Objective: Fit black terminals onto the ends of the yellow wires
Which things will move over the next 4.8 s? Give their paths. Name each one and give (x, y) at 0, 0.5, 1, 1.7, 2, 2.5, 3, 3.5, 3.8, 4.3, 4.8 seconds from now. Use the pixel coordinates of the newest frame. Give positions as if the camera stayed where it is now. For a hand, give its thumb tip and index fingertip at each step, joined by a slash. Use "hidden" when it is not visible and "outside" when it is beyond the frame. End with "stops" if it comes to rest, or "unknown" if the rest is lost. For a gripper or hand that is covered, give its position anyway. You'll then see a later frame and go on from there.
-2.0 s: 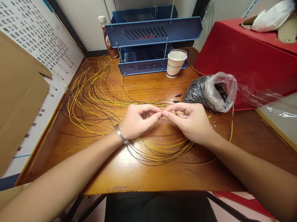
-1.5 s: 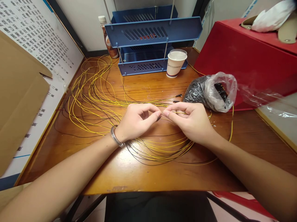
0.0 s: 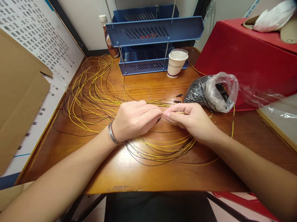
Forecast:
yellow wire: (165, 115) (164, 115) (165, 115) (163, 122) (164, 123) (164, 118) (166, 114) (165, 115) (165, 115) (165, 115) (164, 118)
left hand: (159, 116)/(161, 115) (160, 116)/(160, 115) (163, 114)/(162, 117) (162, 125)/(163, 126) (161, 125)/(162, 127) (163, 119)/(163, 122) (159, 117)/(162, 111) (159, 117)/(161, 114) (159, 117)/(159, 116) (164, 116)/(161, 119) (162, 120)/(162, 122)
right hand: (164, 115)/(162, 117) (162, 115)/(162, 117) (166, 115)/(163, 117) (166, 123)/(162, 126) (165, 123)/(163, 125) (166, 119)/(162, 119) (164, 113)/(163, 118) (163, 116)/(163, 119) (162, 116)/(162, 119) (164, 117)/(161, 118) (166, 118)/(163, 121)

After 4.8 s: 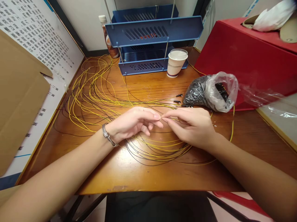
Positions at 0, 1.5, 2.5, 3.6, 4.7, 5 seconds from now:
left hand: (161, 120)/(162, 122) (159, 116)/(161, 114) (162, 115)/(161, 120) (163, 113)/(164, 117) (158, 116)/(160, 115) (159, 117)/(158, 119)

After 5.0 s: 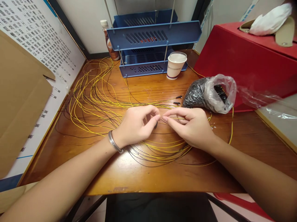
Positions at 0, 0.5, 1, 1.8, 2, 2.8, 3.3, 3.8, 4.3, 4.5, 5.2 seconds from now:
left hand: (159, 118)/(159, 120) (161, 117)/(161, 123) (159, 117)/(162, 112) (160, 118)/(161, 117) (159, 117)/(160, 119) (162, 118)/(161, 125) (162, 115)/(162, 122) (159, 119)/(163, 114) (161, 118)/(161, 117) (159, 118)/(160, 118) (163, 118)/(161, 123)

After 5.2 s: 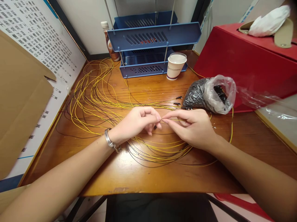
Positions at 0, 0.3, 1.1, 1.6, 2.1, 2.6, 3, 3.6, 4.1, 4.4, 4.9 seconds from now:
left hand: (163, 119)/(161, 123) (163, 120)/(161, 126) (161, 120)/(162, 117) (160, 119)/(164, 117) (159, 118)/(160, 119) (161, 120)/(159, 122) (163, 121)/(162, 124) (162, 118)/(163, 124) (160, 121)/(162, 118) (160, 119)/(163, 117) (158, 115)/(157, 117)

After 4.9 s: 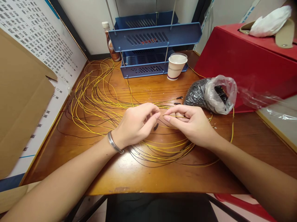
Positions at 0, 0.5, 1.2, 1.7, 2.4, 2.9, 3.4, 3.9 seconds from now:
yellow wire: (165, 117) (166, 114) (168, 111) stops
black terminal: (156, 127) (156, 127) (156, 127) (159, 116) (158, 110) stops
left hand: (159, 115)/(158, 117) (158, 112)/(155, 117) (162, 130)/(153, 126) (159, 119)/(158, 117) (161, 113)/(162, 110) (157, 112)/(164, 107) (158, 110)/(159, 111) (159, 112)/(161, 109)
right hand: (163, 118)/(163, 118) (167, 114)/(167, 118) (170, 113)/(170, 116) (171, 111)/(171, 115) stops

